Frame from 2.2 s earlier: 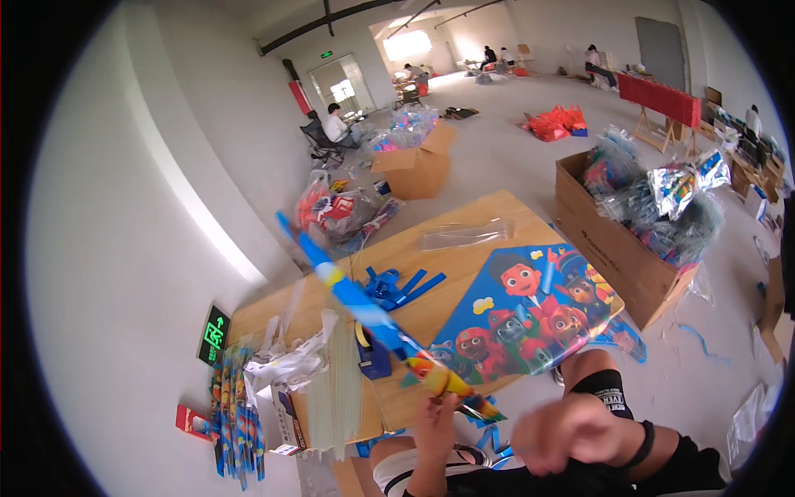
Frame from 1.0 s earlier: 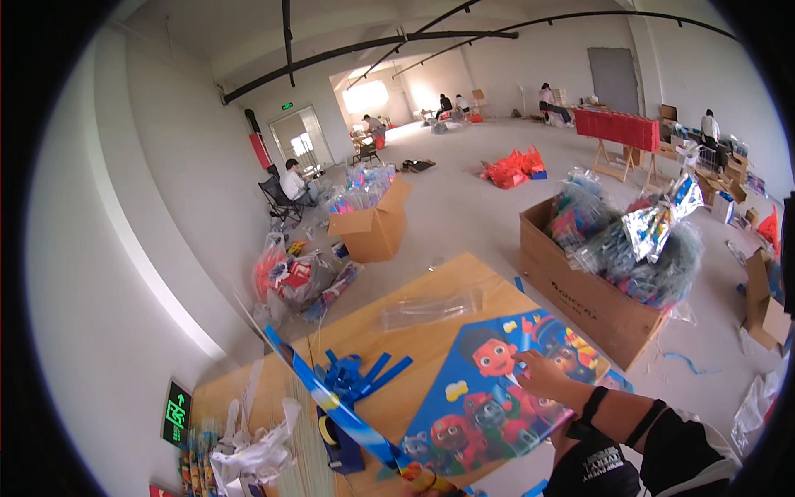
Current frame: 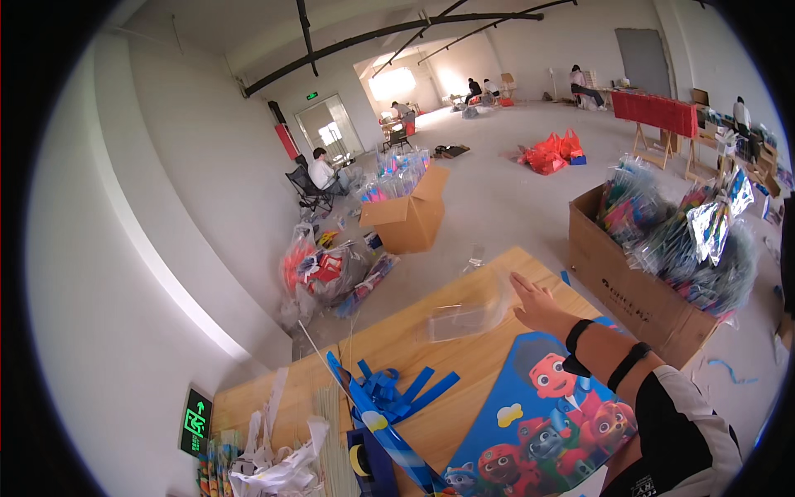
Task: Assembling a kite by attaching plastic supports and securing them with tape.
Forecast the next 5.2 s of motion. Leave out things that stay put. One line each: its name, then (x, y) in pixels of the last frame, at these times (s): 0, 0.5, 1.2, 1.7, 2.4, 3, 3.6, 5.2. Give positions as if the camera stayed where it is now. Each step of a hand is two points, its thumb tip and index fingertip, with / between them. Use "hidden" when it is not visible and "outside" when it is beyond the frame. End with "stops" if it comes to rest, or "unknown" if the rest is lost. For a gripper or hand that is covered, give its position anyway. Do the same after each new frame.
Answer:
rolled colorful kite: (388, 437) (389, 438) outside outside outside outside outside (465, 483)
clear plastic sleeve: (478, 316) (514, 283) (650, 386) outside outside outside (600, 487) outside
right hand: (522, 312)/(519, 276) (532, 258)/(526, 224) (643, 419)/(661, 389) (631, 485)/(617, 473) (644, 460)/(631, 450) (622, 459)/(626, 457) (709, 366)/(702, 351) outside

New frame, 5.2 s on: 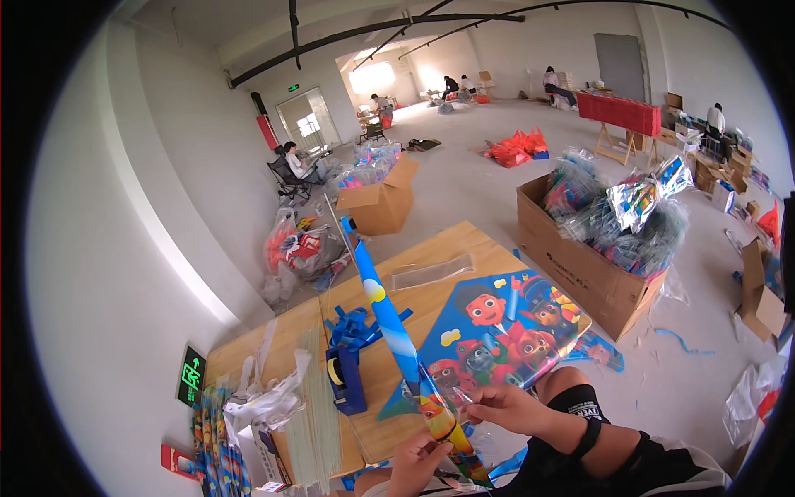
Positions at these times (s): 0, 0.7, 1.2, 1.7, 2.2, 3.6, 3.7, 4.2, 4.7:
rolled colorful kite: (405, 354) (376, 370) (382, 402) (395, 415) (496, 351) (583, 350) (583, 350) (572, 339) (567, 333)
clear plastic sleeve: (478, 379) (476, 377) (468, 376) (469, 375) (462, 391) (527, 375) stops
left hand: (452, 442)/(450, 430) (431, 412)/(430, 398) (427, 415)/(426, 406) (442, 418)/(433, 406) (406, 428)/(401, 417) (421, 448)/(423, 437) (428, 450)/(428, 436) (459, 452)/(465, 434) (465, 454)/(471, 431)
right hand: (468, 413)/(460, 412) (482, 403)/(478, 385) (450, 430)/(444, 414) (454, 413)/(447, 407) (593, 317)/(587, 314) (663, 281)/(653, 268) (661, 281)/(651, 267) (632, 252)/(626, 241) (605, 277)/(610, 266)

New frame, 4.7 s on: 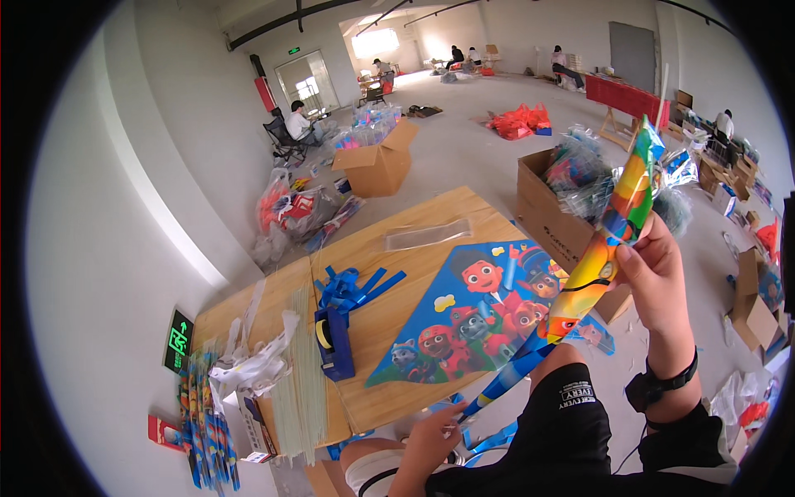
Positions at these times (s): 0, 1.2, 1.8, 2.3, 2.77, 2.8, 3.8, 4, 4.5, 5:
rolled colorful kite: (571, 304) (457, 411) (453, 415) (457, 427) hidden hidden hidden (466, 437) (472, 420) (438, 442)
clear plastic sleeve: (528, 348) (463, 398) (456, 408) (449, 424) (471, 427) (471, 427) (479, 439) (469, 434) (474, 416) (440, 438)
left hand: (456, 427)/(462, 403) (473, 417)/(463, 387) (463, 426)/(457, 399) (437, 419)/(429, 418) (462, 423)/(460, 411) (463, 423)/(460, 411) (287, 440)/(293, 442) (308, 494)/outside outside (303, 488)/(300, 476)
right hand: (619, 247)/(624, 236) (495, 404)/(479, 363) (479, 413)/(477, 405) (479, 411)/(470, 416) (477, 420)/(467, 419) (477, 421)/(467, 419) (500, 408)/(488, 411) (503, 392)/(491, 399) (489, 393)/(478, 399) (455, 418)/(446, 417)

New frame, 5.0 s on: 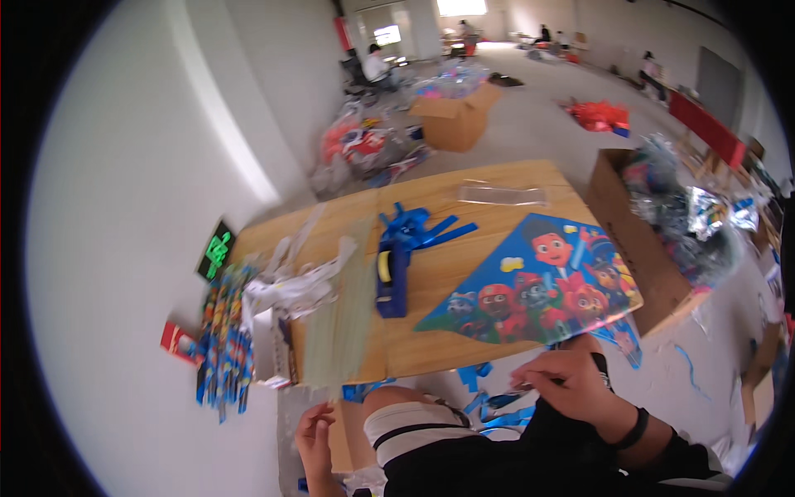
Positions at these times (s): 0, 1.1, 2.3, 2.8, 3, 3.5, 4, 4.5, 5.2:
rolled colorful kite: (503, 400) (521, 390) (525, 382) (523, 379) (522, 378) (494, 365) (560, 309) (476, 329) (213, 311)
clear plastic sleeve: (507, 396) (532, 378) (529, 373) (524, 378) (524, 370) (497, 336) (575, 303) (488, 322) (213, 311)
left hand: (326, 421)/(324, 407) (509, 377)/(514, 367) (504, 370)/(499, 358) (529, 384)/(528, 369) (515, 378)/(515, 367) (473, 345)/(458, 323) (556, 410)/(558, 363) (429, 384)/(443, 371) (196, 353)/(209, 338)
right hand: (528, 378)/(519, 375) (580, 373)/(576, 362) (568, 376)/(574, 347) (554, 380)/(553, 374) (557, 371)/(553, 362) (519, 368)/(512, 360) (649, 280)/(629, 277) (568, 290)/(555, 294) (515, 335)/(504, 338)

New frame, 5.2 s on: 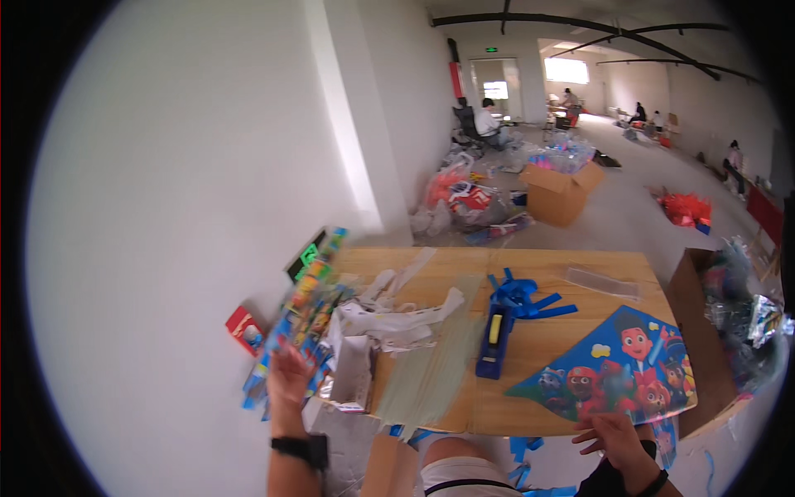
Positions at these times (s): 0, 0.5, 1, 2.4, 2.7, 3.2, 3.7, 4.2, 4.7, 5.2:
thin plastic support rod: hidden hidden hidden hidden (418, 367) (389, 378) (372, 399) (404, 425) (543, 442) (689, 363)
left hand: (268, 351)/(286, 342) (294, 413)/(300, 411) (385, 437)/(395, 434) (524, 414)/(522, 406) (399, 412)/(395, 405) (372, 418)/(365, 414) (347, 441)/(342, 443) (394, 470)/(396, 469) (512, 454)/(516, 443) (366, 354)/(364, 349)
right hand: (596, 415)/(583, 417) (604, 430)/(590, 437) outside (622, 450)/(612, 450) (622, 448)/(613, 449) (619, 449)/(612, 450) (620, 448)/(614, 450) (594, 460)/(591, 451) (582, 447)/(579, 442) (647, 450)/(642, 453)

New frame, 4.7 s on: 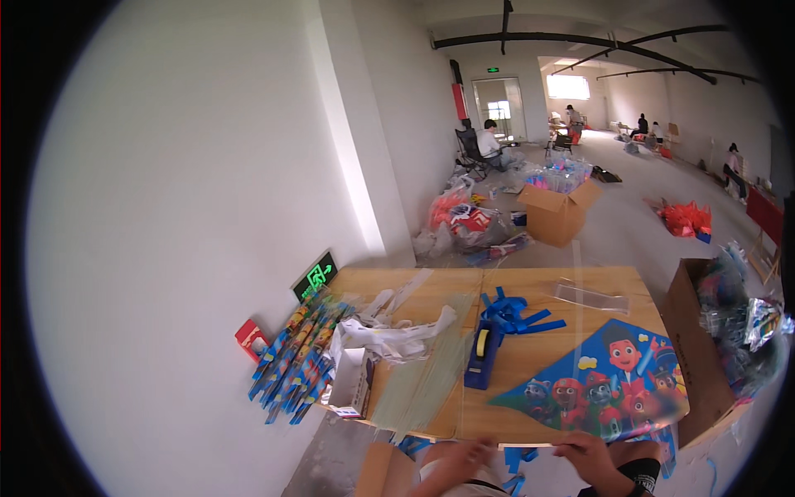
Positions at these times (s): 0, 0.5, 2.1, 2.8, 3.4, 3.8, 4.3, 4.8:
thin plastic support rod: (522, 446) (671, 368) (688, 360) (685, 365) (684, 361) (682, 359) (650, 386) (498, 441)
left hand: (492, 458)/(496, 447) (360, 369)/(358, 364) (385, 341)/(385, 336) (370, 349)/(369, 345) (362, 354)/(360, 349) (357, 354)/(355, 349) (341, 368)/(339, 364) (429, 415)/(422, 409)
right hand: (560, 451)/(556, 446) (632, 454)/(627, 457) (638, 444)/(633, 441) (635, 445)/(629, 442) (634, 444)/(628, 440) (633, 442)/(627, 440) (633, 443)/(626, 442) (613, 460)/(604, 460)

